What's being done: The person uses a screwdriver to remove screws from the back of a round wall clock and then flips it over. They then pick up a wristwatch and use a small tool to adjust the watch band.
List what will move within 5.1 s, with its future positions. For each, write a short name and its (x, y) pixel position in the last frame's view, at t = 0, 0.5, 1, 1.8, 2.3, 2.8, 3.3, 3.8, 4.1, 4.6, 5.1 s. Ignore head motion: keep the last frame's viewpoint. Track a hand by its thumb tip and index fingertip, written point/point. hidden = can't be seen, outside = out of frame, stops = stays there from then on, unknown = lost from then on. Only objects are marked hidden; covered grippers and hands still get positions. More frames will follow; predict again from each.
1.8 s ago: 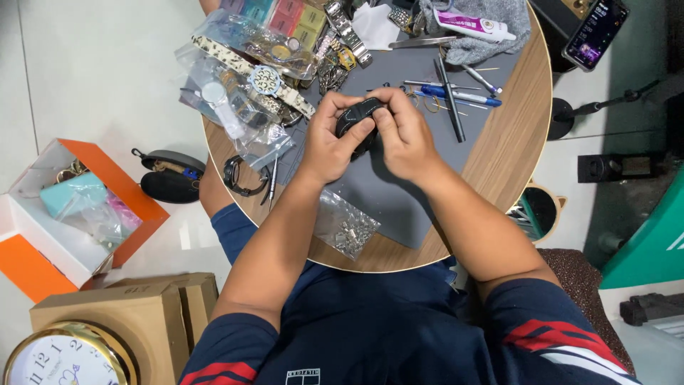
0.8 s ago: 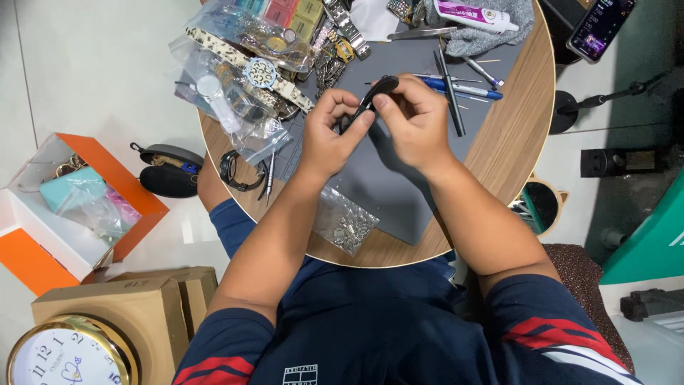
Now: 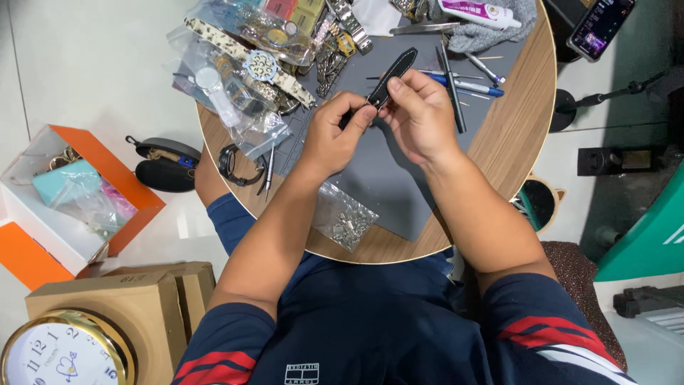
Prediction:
black leather-strap wristwatch: (371, 105) (374, 101) (372, 104) (362, 104) (356, 107) (358, 108) (358, 111) (380, 105) (387, 126) (369, 123) (363, 135)
left hand: (370, 109)/(368, 117) (376, 109)/(381, 96) (376, 110)/(368, 97) (353, 101)/(350, 93) (371, 114)/(367, 91) (356, 114)/(351, 95) (333, 108)/(334, 92) (310, 97)/(311, 87) (358, 117)/(359, 88) (343, 94)/(357, 99) (357, 99)/(358, 114)
right hand: (390, 82)/(394, 92) (390, 79)/(388, 85) (394, 75)/(392, 77) (363, 122)/(371, 80) (365, 120)/(362, 82) (371, 118)/(368, 82) (387, 120)/(392, 85) (411, 86)/(423, 74) (385, 93)/(383, 86) (384, 93)/(374, 77) (419, 84)/(415, 61)

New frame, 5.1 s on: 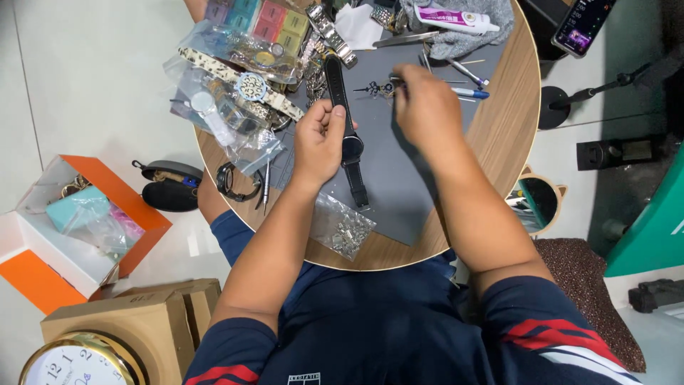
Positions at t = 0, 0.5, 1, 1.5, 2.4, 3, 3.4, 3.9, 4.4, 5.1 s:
small silver screwdriver with purple band: (467, 72) (467, 72) (433, 71) (395, 70) (387, 87) (385, 92) (383, 94) (381, 98) (382, 109) (378, 119)
thin metal pin tool: (425, 80) (371, 95) (392, 87) stops
left hand: (341, 110)/(343, 123) (348, 114)/(350, 124) (349, 114)/(350, 126) (345, 110)/(351, 123) (339, 108)/(347, 99) (339, 111)/(344, 94) (342, 113)/(342, 93) (343, 113)/(338, 83) (347, 116)/(341, 84) (348, 119)/(346, 88)
right hand: (401, 91)/(396, 70) (384, 100)/(372, 85) (456, 73)/(455, 58) (414, 84)/(391, 82) (372, 91)/(362, 85) (366, 97)/(359, 89) (361, 97)/(356, 90) (360, 99)/(355, 94) (359, 106)/(356, 97) (354, 110)/(348, 104)

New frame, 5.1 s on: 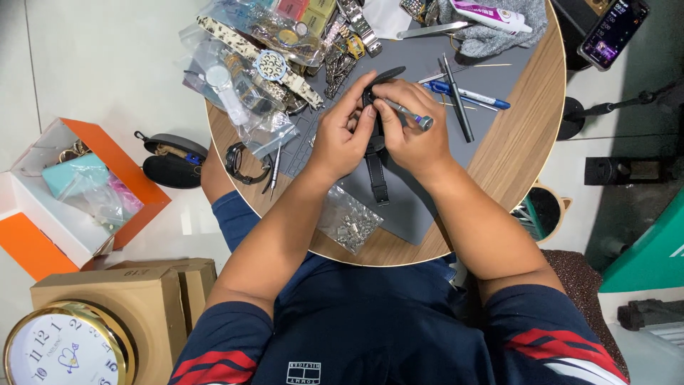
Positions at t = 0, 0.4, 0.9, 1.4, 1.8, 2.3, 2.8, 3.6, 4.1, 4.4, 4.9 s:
black leather-strap wristwatch: (374, 140) (374, 142) (372, 146) (367, 149) (367, 149) (367, 146) (366, 145) (365, 147) (366, 145) (366, 145) (360, 148)
small silver screwdriver with purple band: (406, 111) (406, 102) (413, 99) (407, 103) (409, 98) (412, 94) (414, 91) (410, 95) (407, 102) (406, 101) (409, 106)
left hand: (371, 108)/(372, 75) (372, 107)/(368, 72) (371, 106)/(372, 78) (370, 107)/(370, 80) (367, 103)/(368, 80) (367, 103)/(371, 85) (367, 103)/(372, 90) (367, 102)/(370, 93) (367, 107)/(370, 84) (368, 105)/(367, 82) (364, 100)/(361, 84)
right hand: (381, 99)/(375, 92) (383, 95)/(382, 84) (389, 99)/(389, 86) (388, 101)/(385, 91) (390, 100)/(385, 89) (388, 96)/(387, 89) (392, 94)/(394, 90) (388, 97)/(386, 90) stops

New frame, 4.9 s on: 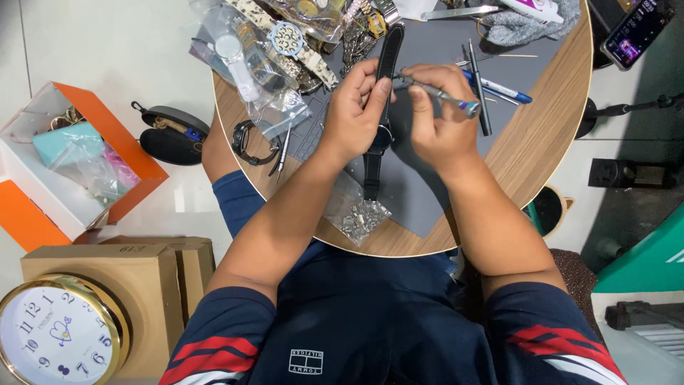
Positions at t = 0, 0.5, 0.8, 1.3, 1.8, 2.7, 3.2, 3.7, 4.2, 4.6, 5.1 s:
black leather-strap wristwatch: (378, 136) (380, 136) (381, 136) (381, 137) (381, 136) (378, 128) (361, 139) (364, 160) (383, 133) (382, 127) (380, 122)
small silver screwdriver with purple band: (440, 94) (435, 87) (436, 86) (437, 88) (436, 86) (467, 84) (453, 103) (447, 91) (473, 79) (457, 72) (441, 93)
left hand: (387, 85)/(385, 67) (390, 85)/(392, 67) (390, 86)/(392, 67) (391, 86)/(393, 68) (391, 87)/(391, 68) (380, 75)/(389, 53) (362, 85)/(370, 81) (380, 124)/(389, 133) (399, 96)/(397, 90) (386, 88)/(377, 51) (386, 87)/(380, 51)
right hand: (416, 87)/(415, 77) (414, 83)/(412, 76) (413, 82)/(410, 75) (413, 84)/(410, 77) (413, 82)/(410, 76) (446, 66)/(438, 60) (436, 82)/(428, 58) (406, 93)/(413, 73) (447, 60)/(444, 44) (457, 62)/(441, 66) (427, 87)/(419, 78)

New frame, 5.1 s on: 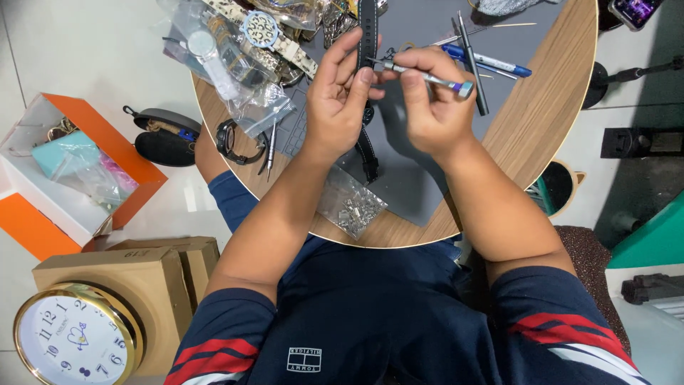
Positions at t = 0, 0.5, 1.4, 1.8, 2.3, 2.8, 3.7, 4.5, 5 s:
small silver screwdriver with purple band: (423, 76) (425, 84) (427, 65) (424, 63) (421, 67) (417, 75) (423, 77) (416, 82) (410, 97)
left hand: (368, 73)/(357, 34) (369, 73)/(358, 36) (361, 69)/(352, 31) (355, 65)/(363, 48) (350, 62)/(362, 57) (351, 61)/(361, 56) (353, 66)/(361, 45) (360, 68)/(363, 51) (366, 70)/(366, 49)
right hand: (407, 71)/(399, 61) (405, 73)/(398, 63) (412, 61)/(401, 53) (411, 59)/(401, 52) (405, 62)/(395, 55) (402, 70)/(391, 60) (408, 74)/(398, 62) (398, 75)/(390, 64) (387, 79)/(379, 73)

